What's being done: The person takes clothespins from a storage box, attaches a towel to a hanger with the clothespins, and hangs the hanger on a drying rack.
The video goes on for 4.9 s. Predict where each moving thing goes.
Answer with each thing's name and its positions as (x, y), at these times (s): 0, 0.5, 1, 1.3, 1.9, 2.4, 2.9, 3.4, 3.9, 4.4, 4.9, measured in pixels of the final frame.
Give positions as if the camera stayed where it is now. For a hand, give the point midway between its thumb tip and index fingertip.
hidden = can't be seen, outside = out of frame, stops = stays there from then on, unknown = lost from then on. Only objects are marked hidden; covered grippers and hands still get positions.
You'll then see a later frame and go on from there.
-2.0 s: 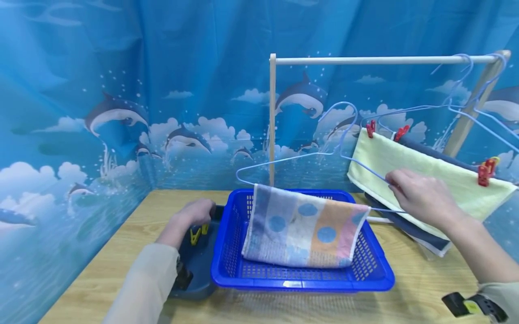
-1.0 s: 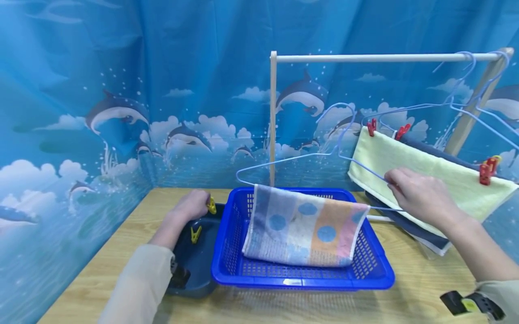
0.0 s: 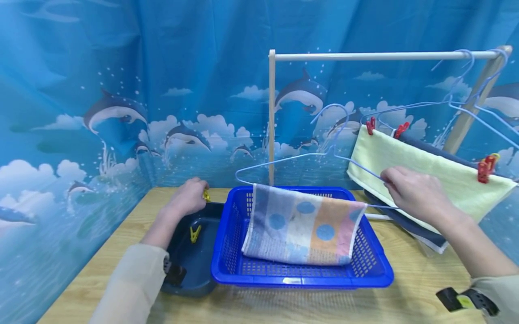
yellow clothespin: (206, 195) (211, 191) (226, 187) (237, 190) (260, 197) (278, 199) (291, 196) (311, 195) (321, 194) (336, 198) hidden
polka-dot striped towel: (301, 225) (301, 225) (301, 226) (301, 226) (301, 226) (301, 227) (301, 228) (301, 228) (303, 228) (303, 230) (307, 239)
left hand: (204, 195) (208, 190) (225, 186) (237, 189) (258, 196) (275, 196) (286, 194) (306, 193) (315, 192) (338, 200) (353, 203)

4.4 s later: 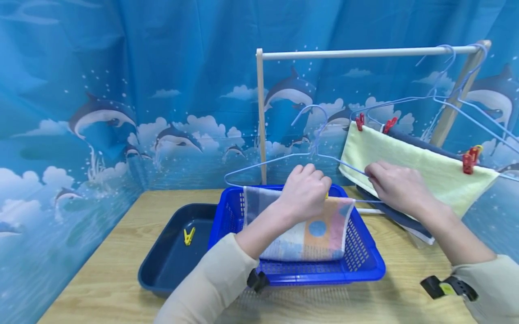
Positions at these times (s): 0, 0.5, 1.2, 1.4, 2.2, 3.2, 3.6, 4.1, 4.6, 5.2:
yellow clothespin: (327, 195) hidden hidden hidden hidden hidden (339, 199) stops
polka-dot striped towel: (296, 228) (300, 237) (290, 218) (290, 218) (288, 218) (287, 217) (301, 242) (293, 230) (292, 227) (292, 226)
left hand: (329, 197) (343, 199) (346, 200) (346, 200) (343, 202) (344, 199) (328, 203) (300, 202) (267, 201) (228, 197)

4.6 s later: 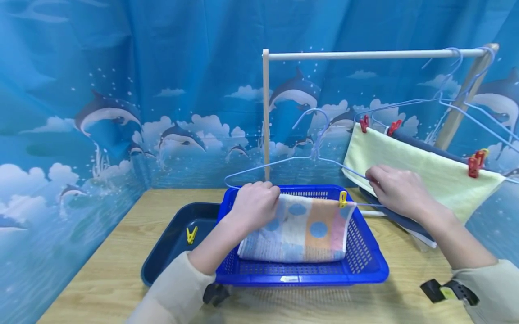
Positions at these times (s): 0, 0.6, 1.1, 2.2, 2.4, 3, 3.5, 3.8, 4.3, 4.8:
left hand: (272, 201) (232, 196) (197, 203) (198, 216) (199, 217) (202, 225) (201, 226) (201, 226) (203, 223) (202, 218)

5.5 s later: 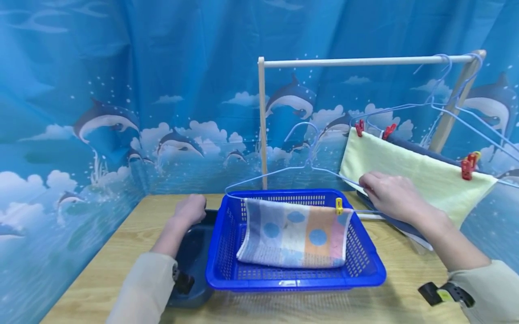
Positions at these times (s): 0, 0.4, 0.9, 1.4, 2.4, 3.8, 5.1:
yellow clothespin: hidden hidden (209, 203) (212, 205) (233, 197) hidden hidden
left hand: (198, 213) (202, 201) (208, 201) (214, 196) (233, 194) (245, 197) (245, 201)

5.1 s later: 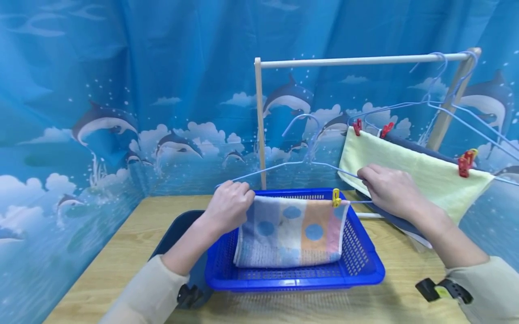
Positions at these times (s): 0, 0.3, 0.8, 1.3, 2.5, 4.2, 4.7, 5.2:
yellow clothespin: (336, 197) (336, 197) (336, 197) (344, 189) (387, 173) (435, 164) (456, 162) (474, 160)
yellow clothespin: hidden hidden hidden (253, 179) (295, 147) (337, 130) (351, 126) (363, 122)
polka-dot striped towel: (289, 231) (290, 230) (291, 230) (297, 222) (333, 201) (371, 194) (387, 193) (401, 192)
light blue wire hanger: (307, 162) (308, 159) (305, 158) (315, 144) (367, 118) (419, 101) (440, 96) (457, 92)
left hand: (243, 201) (247, 195) (245, 192) (244, 185) (253, 171) (266, 165) stops
right hand: (361, 181) (361, 179) (361, 180) (373, 167) (432, 155) (495, 145) unknown

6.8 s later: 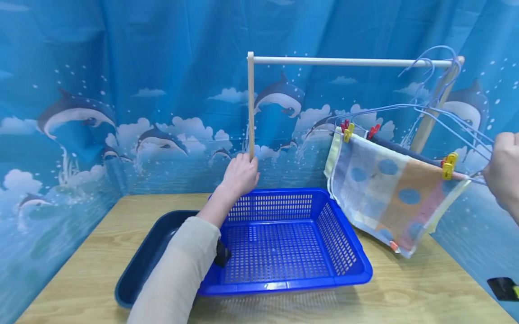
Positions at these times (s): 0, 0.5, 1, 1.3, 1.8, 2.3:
yellow clothespin: hidden (434, 156) (418, 150) (411, 152) (397, 160) (385, 160)
yellow clothespin: hidden (343, 127) (337, 119) (333, 121) (328, 131) (322, 128)
polka-dot striped towel: hidden (383, 186) (370, 176) (366, 179) (357, 187) (349, 185)
light blue wire hanger: hidden (409, 98) (400, 92) (393, 95) (381, 109) (372, 106)

